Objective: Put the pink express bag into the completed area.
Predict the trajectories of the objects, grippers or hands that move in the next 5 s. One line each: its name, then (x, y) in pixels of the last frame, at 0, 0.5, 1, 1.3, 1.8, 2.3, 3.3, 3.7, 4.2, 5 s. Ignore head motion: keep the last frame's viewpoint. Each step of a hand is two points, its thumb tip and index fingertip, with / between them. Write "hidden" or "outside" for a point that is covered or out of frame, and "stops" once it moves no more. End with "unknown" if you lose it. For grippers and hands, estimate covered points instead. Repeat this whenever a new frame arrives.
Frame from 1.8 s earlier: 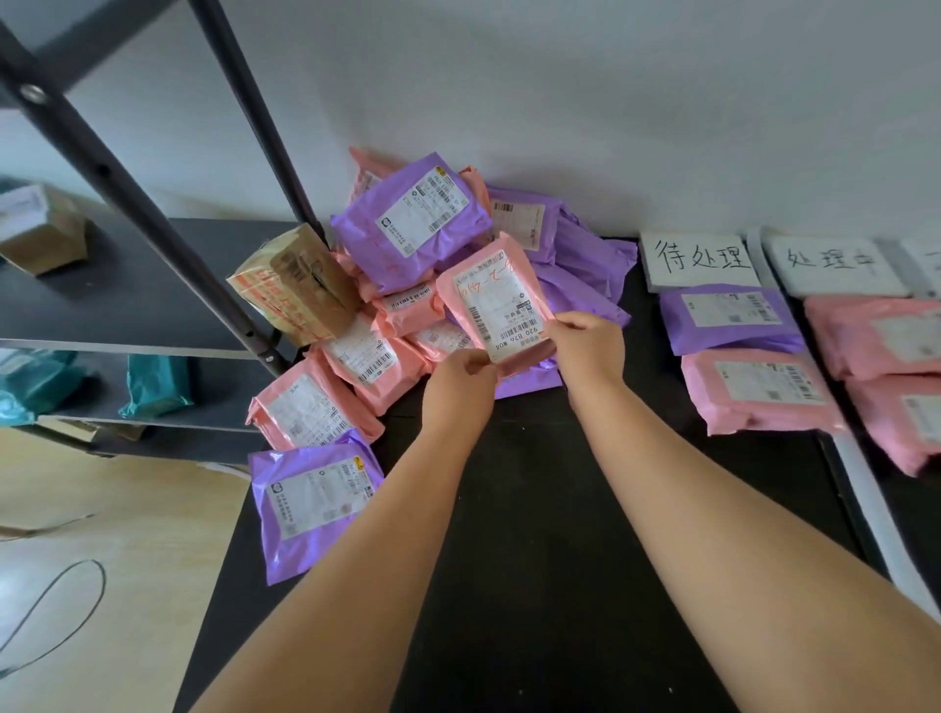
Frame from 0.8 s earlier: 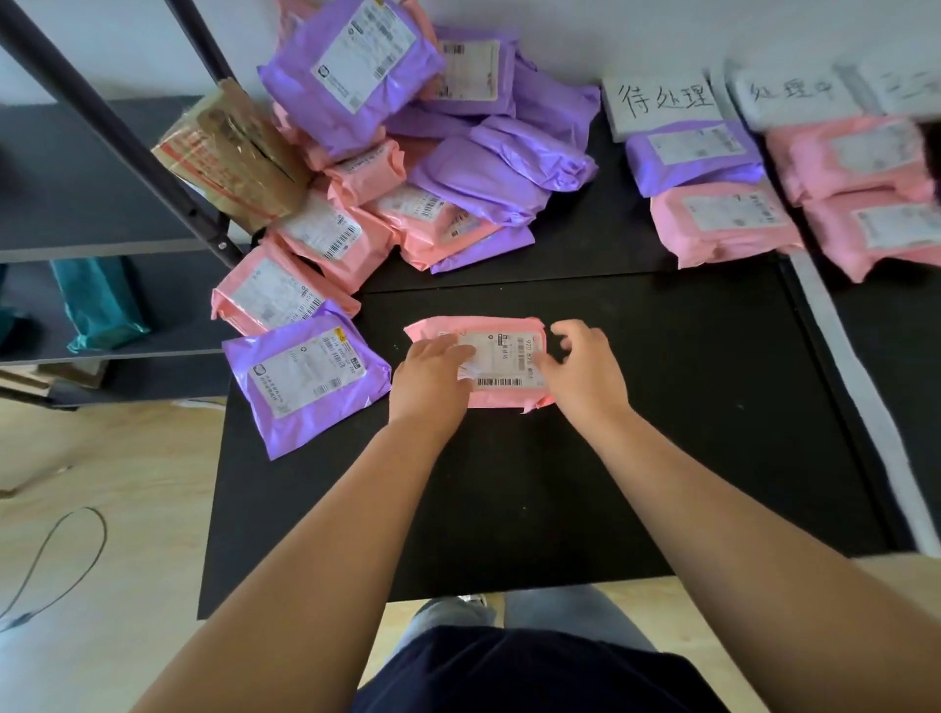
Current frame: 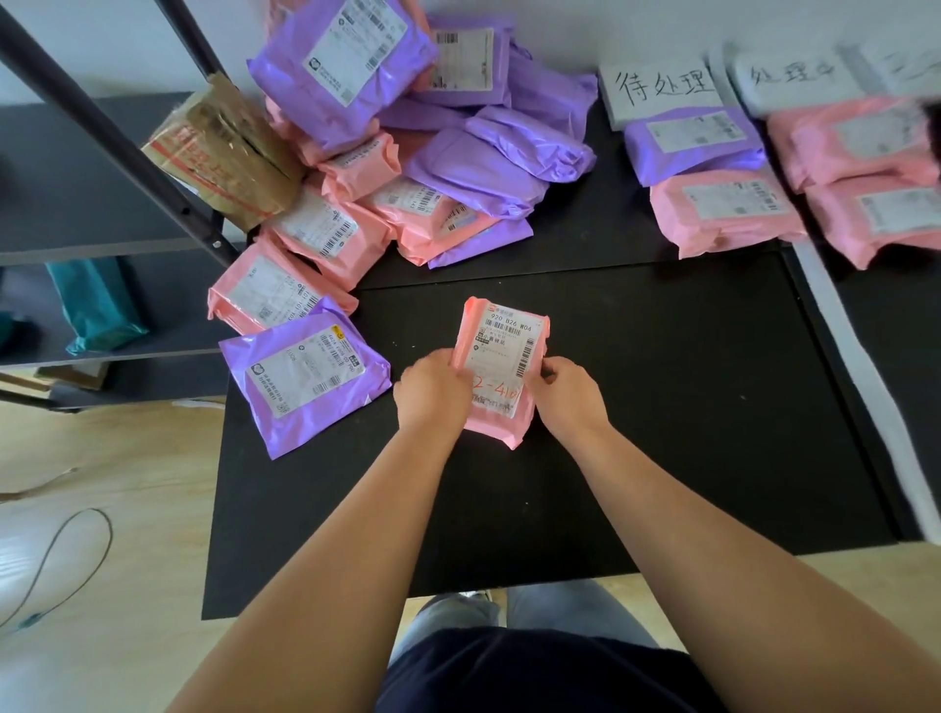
pink express bag with red handwriting: (498, 368) (497, 301) (472, 237) (525, 260) (831, 111) (870, 99) (842, 158) (793, 180) (775, 167) (848, 203)
left hand: (459, 369)/(454, 355) (454, 291)/(446, 294) (380, 206)/(387, 216) (416, 228)/(423, 239) (684, 13)/(687, 41) outside (721, 67)/(798, 105) (626, 120)/(622, 134) (665, 131)/(669, 144) (700, 212)/(734, 202)
right hand: (530, 369)/(533, 366) (547, 297)/(536, 291) (575, 193)/(580, 175) (675, 107)/(682, 97) outside outside outside outside (922, 169)/outside outside

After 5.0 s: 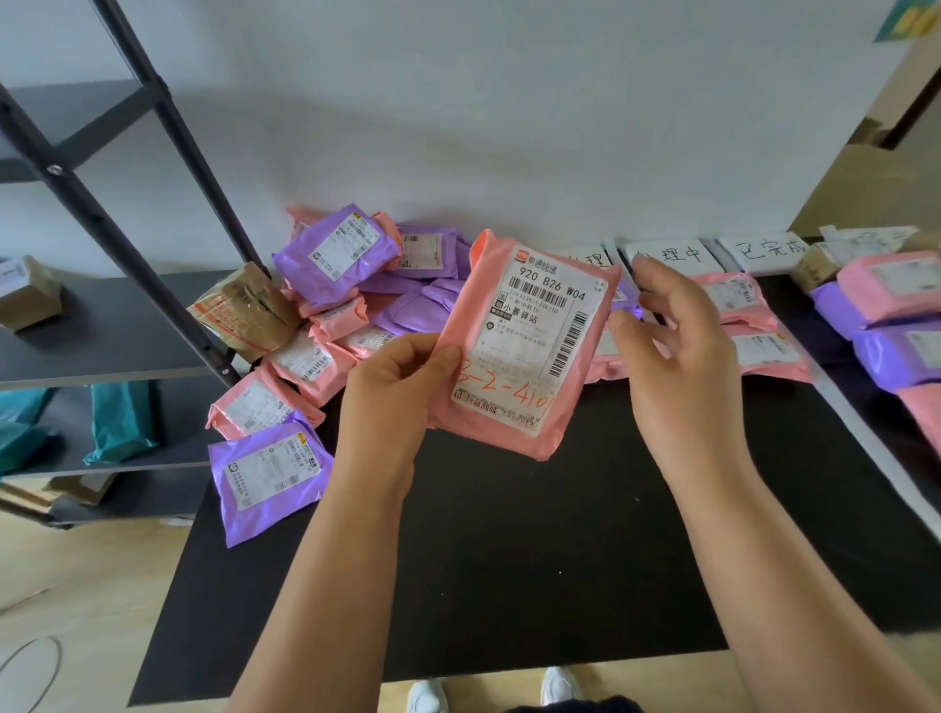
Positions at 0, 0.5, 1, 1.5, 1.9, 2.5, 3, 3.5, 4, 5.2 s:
pink express bag with red handwriting: (523, 345) (546, 369) (668, 457) outside outside outside outside outside outside hidden
left hand: (451, 349)/(464, 345) (483, 346)/(498, 338) (601, 386)/(579, 347) outside outside outside outside outside outside (742, 648)/(672, 609)
right hand: (619, 306)/(631, 256) (622, 340)/(619, 312) (782, 458)/(774, 455) outside outside outside outside outside outside (803, 587)/(762, 533)

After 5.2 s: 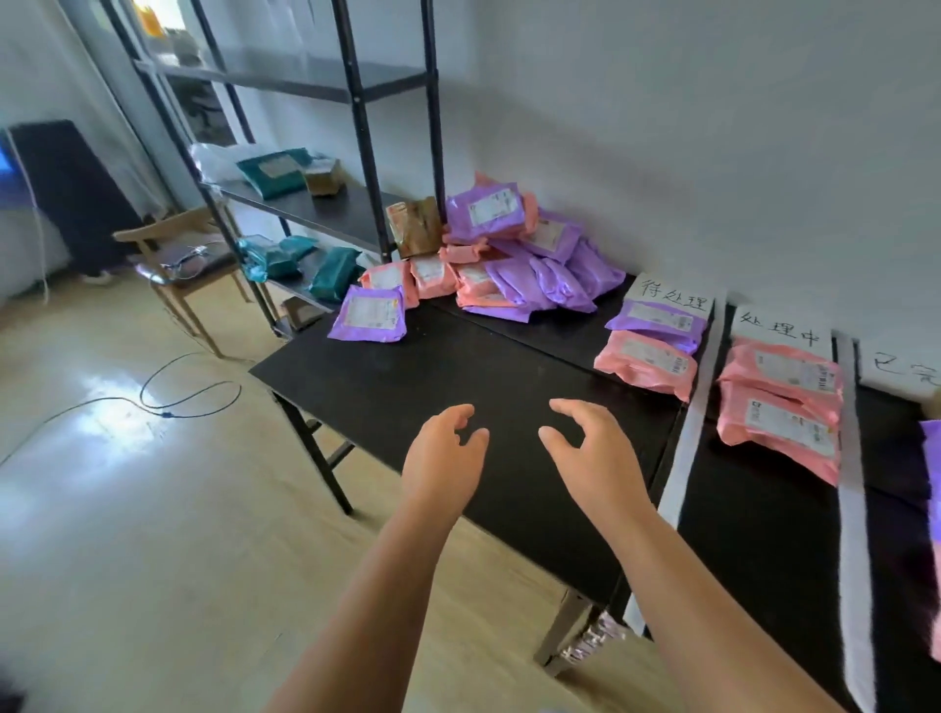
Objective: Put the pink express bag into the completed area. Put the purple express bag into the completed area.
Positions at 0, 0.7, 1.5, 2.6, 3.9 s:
flat purple express bag with yellow-marked label: (369, 315) (369, 315) (365, 305) (397, 361) (419, 374)
left hand: (481, 425)/(467, 398) (370, 329)/(363, 318) (346, 324)/(354, 316) (382, 353)/(399, 349) (406, 359)/(415, 333)
right hand: (544, 426)/(549, 396) (419, 314)/(425, 300) (387, 336)/(394, 325) (418, 365)/(429, 357) (428, 395)/(451, 369)

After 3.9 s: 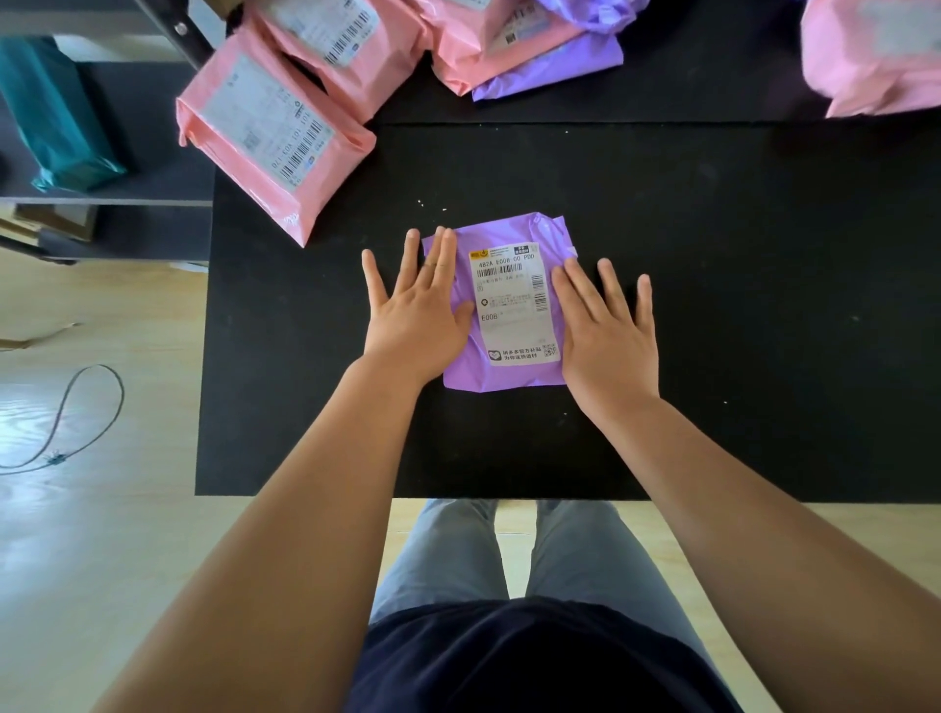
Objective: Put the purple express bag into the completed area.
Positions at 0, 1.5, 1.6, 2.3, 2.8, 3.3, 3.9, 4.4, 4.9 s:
flat purple express bag with yellow-marked label: (507, 304) (505, 306) (502, 310) (520, 263) (531, 253) (560, 255) outside outside outside
left hand: (468, 291)/(443, 222) (447, 296)/(444, 287) (443, 291)/(439, 284) (442, 225)/(435, 231) (449, 229)/(443, 231) (498, 225)/(496, 222) (926, 268)/(900, 270) outside outside
right hand: (551, 333)/(565, 262) (562, 298)/(575, 292) (568, 298)/(570, 301) (592, 241)/(595, 251) (609, 241)/(607, 248) (640, 272)/(651, 254) outside outside outside

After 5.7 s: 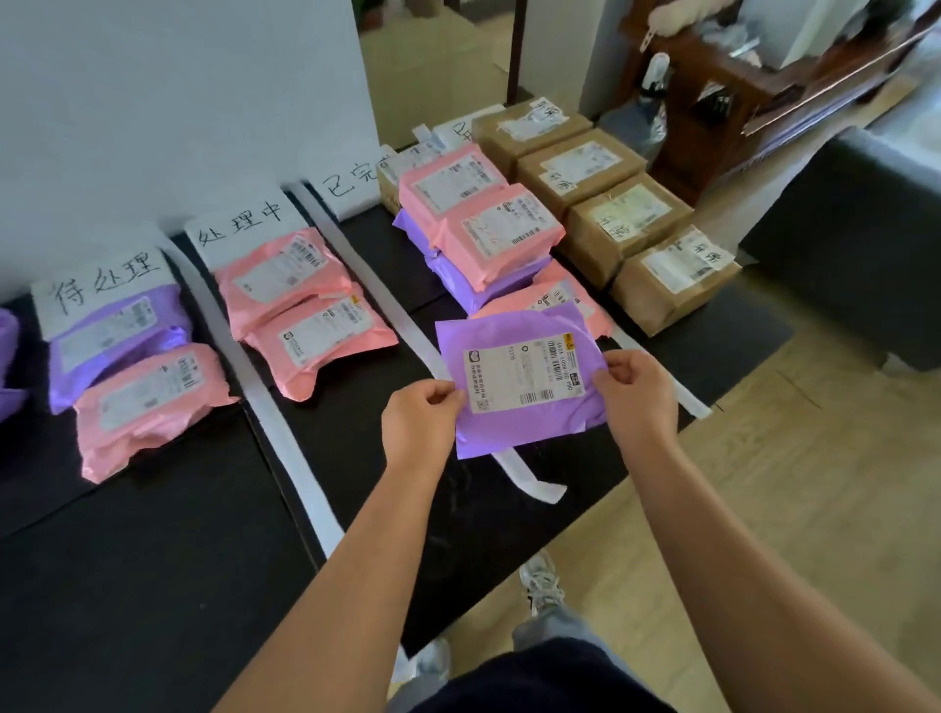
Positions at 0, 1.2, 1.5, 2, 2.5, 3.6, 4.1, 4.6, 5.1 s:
flat purple express bag with yellow-marked label: (522, 376) (521, 328) (523, 330) (527, 321) stops
left hand: (457, 389)/(458, 386) (528, 365)/(517, 326) (525, 363)/(513, 328) (504, 369)/(484, 331) (391, 475)/(354, 430) outside outside outside outside
right hand: (598, 368)/(597, 360) (554, 326)/(546, 276) (550, 330)/(542, 282) (549, 329)/(540, 289) (443, 401)/(428, 355) outside outside outside outside

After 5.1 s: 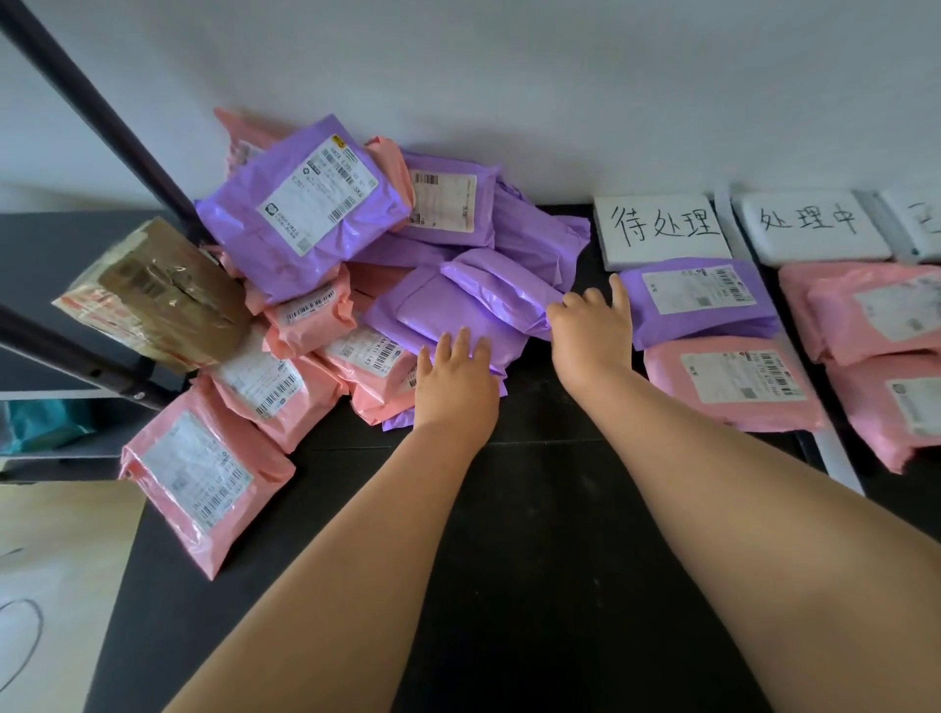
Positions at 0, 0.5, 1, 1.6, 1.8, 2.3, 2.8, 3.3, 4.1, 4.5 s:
plump purple express bag with barcode label: (507, 291) (570, 331) (642, 471) (608, 496) (619, 518) (678, 586) (706, 629) (685, 618) (658, 563) (651, 598)
left hand: (488, 368)/(480, 328) (543, 387)/(539, 329) (641, 504)/(637, 498) (559, 566)/(584, 604) (593, 598)/(586, 598) outside outside outside outside/(629, 695) outside
right hand: (568, 325)/(559, 316) (678, 353)/(666, 343) (761, 464)/(746, 436) (745, 586)/(727, 530) (787, 615)/(769, 581) outside/(891, 703) outside outside outside outside

